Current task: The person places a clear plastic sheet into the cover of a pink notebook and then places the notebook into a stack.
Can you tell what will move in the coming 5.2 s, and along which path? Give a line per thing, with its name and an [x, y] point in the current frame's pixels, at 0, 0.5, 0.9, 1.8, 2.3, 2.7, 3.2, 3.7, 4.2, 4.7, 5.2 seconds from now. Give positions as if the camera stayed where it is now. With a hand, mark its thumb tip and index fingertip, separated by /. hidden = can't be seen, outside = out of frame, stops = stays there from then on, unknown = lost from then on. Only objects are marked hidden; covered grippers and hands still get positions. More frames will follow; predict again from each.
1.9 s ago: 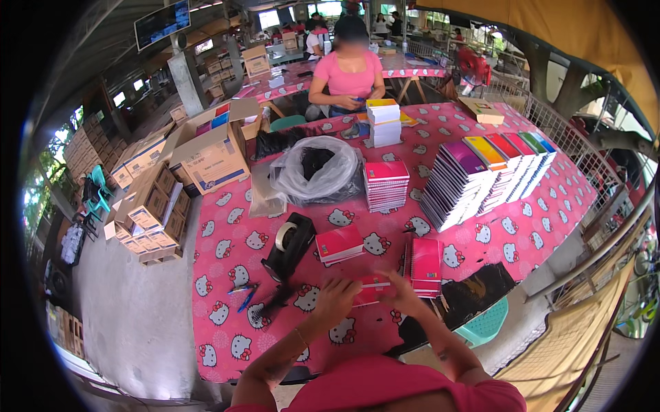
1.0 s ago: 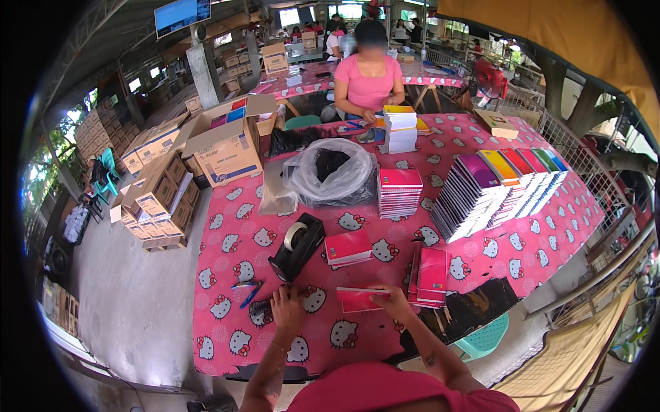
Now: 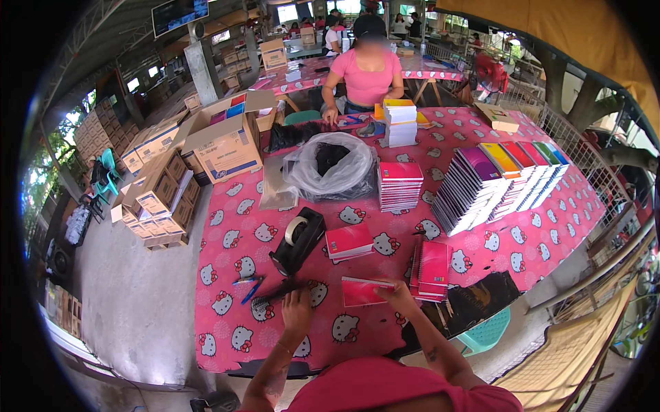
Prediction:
pink notebook: [366, 291] [366, 291] [366, 291] [366, 291] [366, 292] [366, 292] [372, 283] [374, 284] [375, 280] [375, 281] [374, 288]
left hand: [311, 300]/[307, 291] [311, 297]/[307, 292] [333, 288]/[329, 280] [338, 280]/[337, 276] [345, 286]/[344, 273] [352, 283]/[346, 265] [367, 298]/[352, 268] [378, 298]/[362, 264] [382, 294]/[368, 261] [385, 292]/[376, 260] [376, 282]/[375, 276]

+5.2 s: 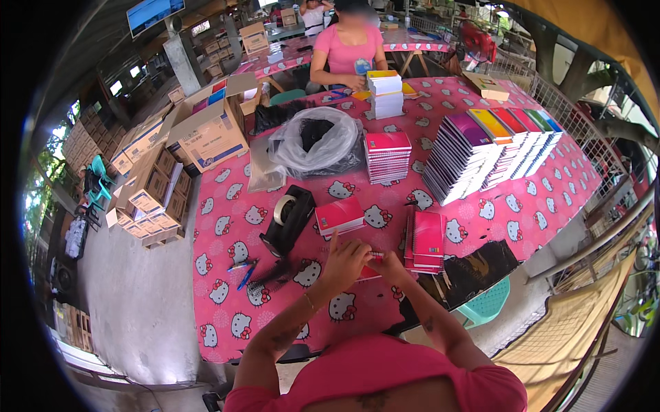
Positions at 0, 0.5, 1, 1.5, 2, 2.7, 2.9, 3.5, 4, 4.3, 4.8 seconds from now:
pink notebook: [367, 263] [369, 257] [369, 254] [370, 253] [373, 253] [375, 254] [374, 252] [432, 233] stops
pink notebook: hidden hidden [372, 271] [372, 271] [372, 271] [372, 271] [372, 271] [363, 264] [366, 266] [360, 268] [353, 270]
left hand: [368, 257]/[368, 250] [372, 257]/[374, 246] [374, 257]/[372, 251] [372, 257]/[371, 249] [373, 264]/[375, 254] [375, 267]/[376, 257] [369, 255]/[366, 249] [362, 282]/[361, 269] [355, 264]/[358, 256] [347, 271]/[348, 255] [291, 272]/[289, 265]
right hand: [366, 261]/[368, 258] [366, 262]/[368, 257] [380, 258]/[378, 247] [383, 255]/[380, 247] [388, 260]/[383, 256] [380, 257]/[388, 256] [380, 251]/[385, 245] [433, 235]/[446, 224] [370, 268]/[371, 244] [364, 268]/[362, 255] [362, 268]/[360, 258]

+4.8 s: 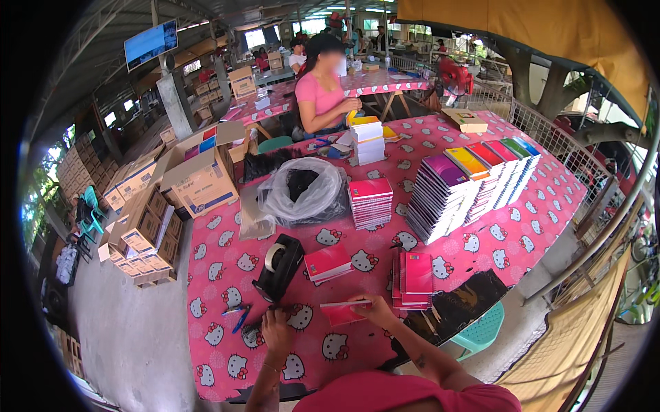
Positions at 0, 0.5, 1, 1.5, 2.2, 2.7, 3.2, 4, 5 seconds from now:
left hand: [284, 316]/[281, 310] [326, 315]/[320, 302] [303, 301]/[303, 298] [314, 303]/[313, 296] [314, 305]/[312, 302] [313, 304]/[311, 303] [318, 304]/[315, 302] [325, 304]/[323, 296] [329, 304]/[328, 296]

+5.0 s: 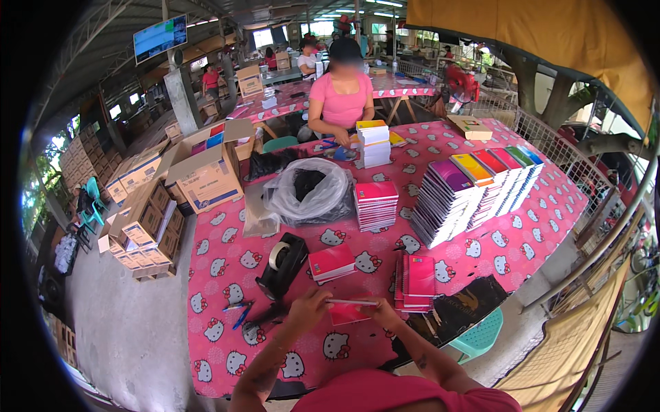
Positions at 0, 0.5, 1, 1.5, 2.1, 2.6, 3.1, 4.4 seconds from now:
pink notebook: [351, 311] [347, 311] [351, 303] [356, 303] [346, 309] [345, 308] [352, 308] [357, 300]
left hand: [331, 304]/[330, 295] [332, 305]/[326, 292] [348, 317]/[333, 290] [357, 312]/[341, 286] [361, 322]/[348, 298] [366, 323]/[356, 296] [355, 304]/[355, 294] [357, 307]/[355, 300]
right hand: [357, 309]/[352, 301] [354, 308]/[351, 300] [351, 300]/[348, 293] [356, 301]/[353, 295] [355, 309]/[349, 300] [356, 307]/[351, 301] [353, 308]/[350, 303] [370, 305]/[366, 302]

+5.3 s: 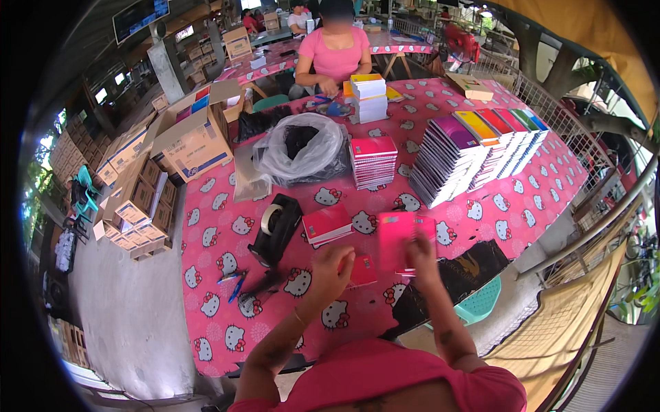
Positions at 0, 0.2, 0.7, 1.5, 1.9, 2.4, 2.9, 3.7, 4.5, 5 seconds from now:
pink notebook: [398, 240] [426, 232] [418, 238] stops
pink notebook: [359, 272] [352, 274] [352, 272] [346, 276] [347, 279] [348, 274] [348, 274] [348, 276] [354, 268] [353, 264]
left hand: [353, 259]/[351, 249] [356, 288]/[355, 276] [347, 267]/[346, 262] [326, 284]/[311, 263] [274, 285]/[270, 276] [315, 276]/[312, 267] [310, 275]/[309, 269] [328, 274]/[326, 260] [347, 271]/[329, 242] [356, 271]/[338, 242]
right hand: [406, 244]/[405, 233] [438, 230]/[430, 224] [412, 237]/[409, 236] [361, 277]/[356, 263] [359, 278]/[351, 269] [358, 278]/[351, 267] [357, 276]/[350, 265] [360, 276]/[354, 268] [357, 268]/[352, 262] [357, 267]/[351, 259]

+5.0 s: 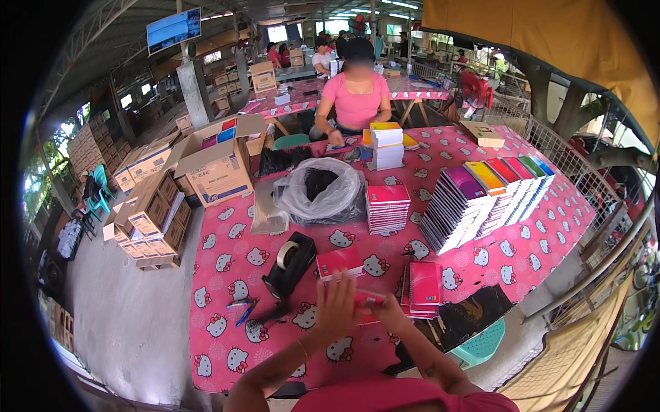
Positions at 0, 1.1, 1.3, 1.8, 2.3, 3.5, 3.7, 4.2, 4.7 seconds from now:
pink notebook: [361, 304] [354, 299] [357, 296] [360, 305] [365, 300] [428, 278] [426, 284] stops
left hand: [363, 311]/[349, 283] [378, 318]/[369, 286] [380, 318]/[370, 286] [367, 307]/[367, 299] [368, 308]/[369, 301] [356, 320]/[359, 309] [353, 330]/[358, 319] [347, 314]/[349, 305] [343, 318]/[343, 300]
right hand: [365, 307]/[359, 300] [363, 306]/[358, 290] [365, 300]/[360, 286] [361, 311]/[356, 301] [380, 306]/[376, 298] [432, 274]/[438, 262] [439, 278]/[449, 260] [385, 305]/[387, 285] [360, 315]/[362, 305]

